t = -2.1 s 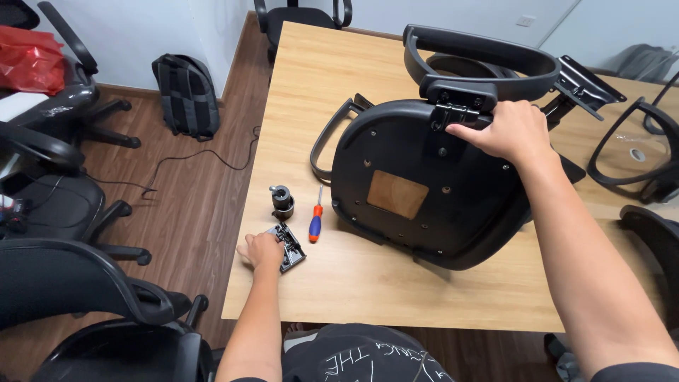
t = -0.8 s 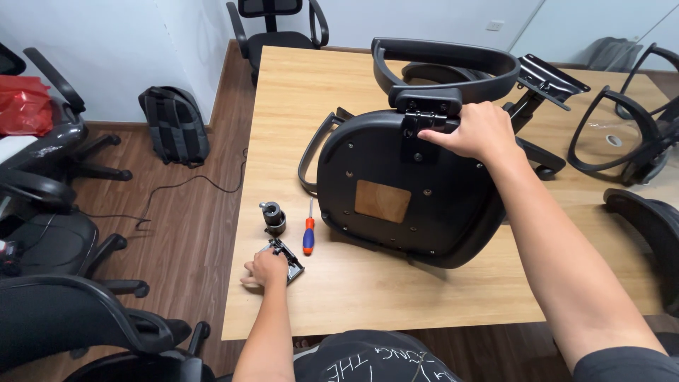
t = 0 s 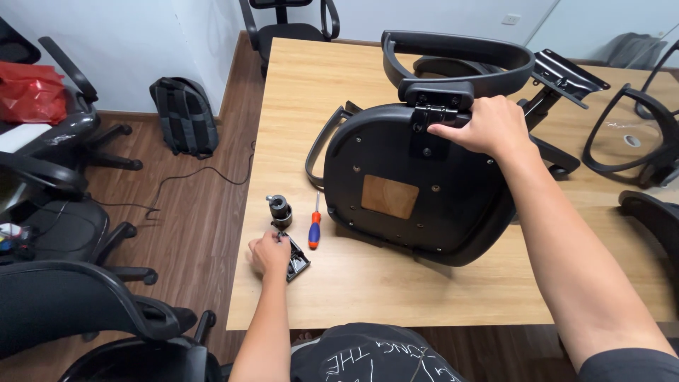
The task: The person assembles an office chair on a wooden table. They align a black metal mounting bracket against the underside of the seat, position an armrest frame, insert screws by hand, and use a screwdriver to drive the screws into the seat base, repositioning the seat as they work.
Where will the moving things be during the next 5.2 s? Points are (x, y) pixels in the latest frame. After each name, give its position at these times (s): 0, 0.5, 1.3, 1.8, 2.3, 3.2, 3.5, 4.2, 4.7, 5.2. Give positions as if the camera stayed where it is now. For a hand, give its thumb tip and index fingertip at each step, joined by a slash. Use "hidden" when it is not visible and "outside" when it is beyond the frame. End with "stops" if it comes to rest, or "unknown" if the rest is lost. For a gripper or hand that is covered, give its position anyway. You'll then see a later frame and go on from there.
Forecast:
small dark screw: (279, 238) (326, 170) (410, 148) (413, 136) stops
left hand: (283, 239)/(278, 237) (330, 173)/(323, 159) (413, 152)/(410, 142) (416, 139)/(413, 129) (414, 135)/(408, 126) (413, 136)/(411, 128) (408, 138)/(415, 127) (415, 138)/(411, 130) (415, 138)/(412, 130) (416, 134)/(418, 124)
right hand: (432, 133)/(474, 129) (430, 135)/(471, 126) (430, 135)/(467, 125) (432, 135)/(461, 123) (431, 135)/(471, 107) (431, 136)/(470, 82) stops

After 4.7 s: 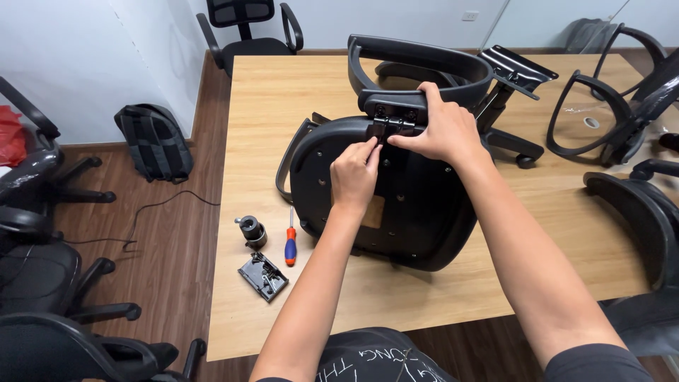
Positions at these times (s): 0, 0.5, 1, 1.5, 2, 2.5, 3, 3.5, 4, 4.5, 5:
left hand: (378, 146)/(374, 138) (379, 142)/(380, 132) (377, 141)/(372, 131) (379, 144)/(374, 133) (381, 146)/(379, 133) (370, 149)/(380, 132) (337, 162)/(333, 164) (253, 232)/(252, 242) (263, 259)/(258, 246) (266, 251)/(263, 240) (266, 261)/(266, 255)

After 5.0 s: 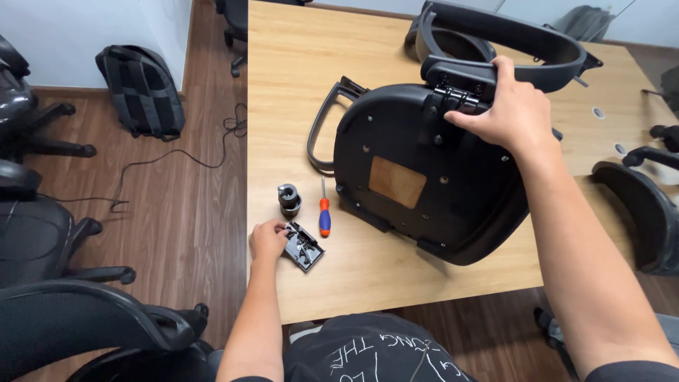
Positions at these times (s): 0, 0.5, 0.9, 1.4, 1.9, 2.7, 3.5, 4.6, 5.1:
small dark screw: hidden hidden hidden hidden (293, 228) (379, 159) (436, 125) (452, 125) (451, 126)
left hand: (284, 232)/(283, 226) (289, 230)/(285, 226) (289, 231)/(286, 228) (299, 241)/(296, 232) (297, 228)/(295, 226) (376, 165)/(381, 155) (438, 131)/(439, 117) (455, 131)/(456, 119) (452, 129)/(454, 116)
right hand: (451, 119)/(499, 60) (450, 119)/(498, 58) (448, 119)/(499, 57) (450, 120)/(500, 59) (451, 119)/(501, 60) (451, 123)/(501, 63) (454, 146)/(491, 65) stops

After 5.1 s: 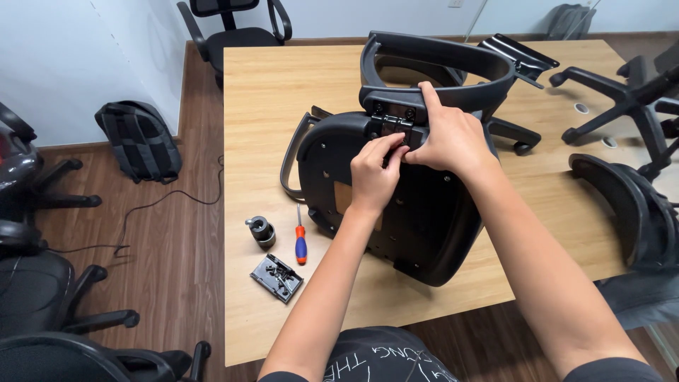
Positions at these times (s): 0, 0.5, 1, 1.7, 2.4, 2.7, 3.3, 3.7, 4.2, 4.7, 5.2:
orange and blue screwdriver: (300, 238) (300, 238) (300, 238) (300, 238) (302, 232) (303, 231) (297, 214) (299, 169) (340, 166) (338, 166) (334, 167)
left hand: (403, 146)/(401, 134) (406, 146)/(398, 137) (406, 146)/(401, 134) (393, 157)/(410, 139) (303, 206)/(302, 211) (313, 242)/(298, 235) (298, 213)/(291, 221) (303, 173)/(288, 168) (344, 168)/(331, 160) (342, 167)/(329, 160) (338, 169)/(325, 162)

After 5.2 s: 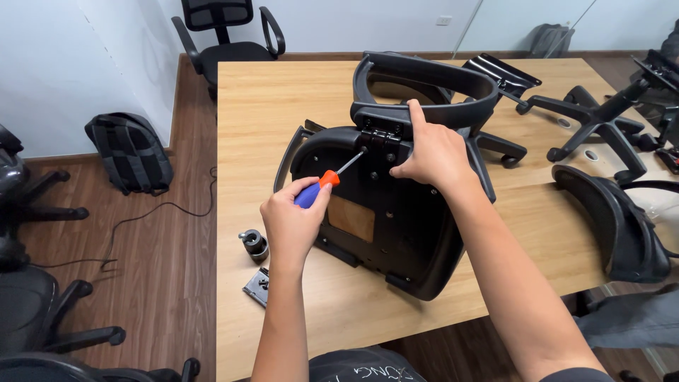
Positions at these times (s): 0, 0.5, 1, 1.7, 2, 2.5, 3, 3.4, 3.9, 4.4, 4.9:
orange and blue screwdriver: (325, 184) (325, 182) (329, 179) (338, 170) (330, 169) (327, 167) (322, 166) (329, 165) (331, 164) (328, 167) (321, 163)
left hand: (329, 185)/(316, 178) (328, 184)/(315, 176) (333, 176)/(318, 171) (335, 184)/(320, 162) (316, 174)/(301, 171) (320, 175)/(317, 159) (309, 173)/(283, 163) (317, 177)/(306, 152) (314, 176)/(304, 155) (315, 177)/(292, 173) (304, 172)/(284, 152)

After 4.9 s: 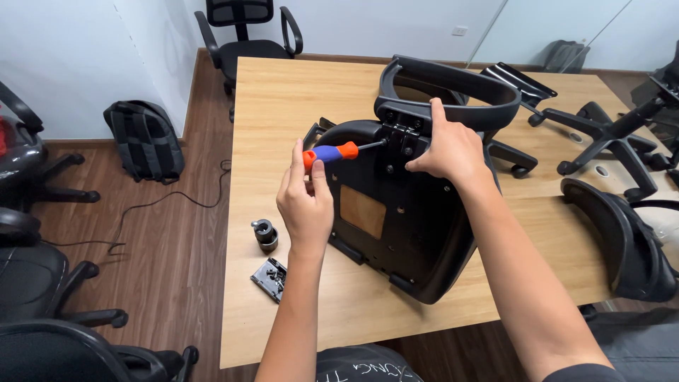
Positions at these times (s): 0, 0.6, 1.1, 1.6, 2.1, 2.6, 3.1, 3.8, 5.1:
left hand: (322, 161)/(303, 140) (328, 168)/(320, 148) (333, 174)/(330, 151) (332, 159)/(311, 144) (329, 170)/(317, 142) (326, 166)/(317, 142) (325, 161)/(307, 141) (333, 161)/(325, 154) (323, 164)/(314, 146)

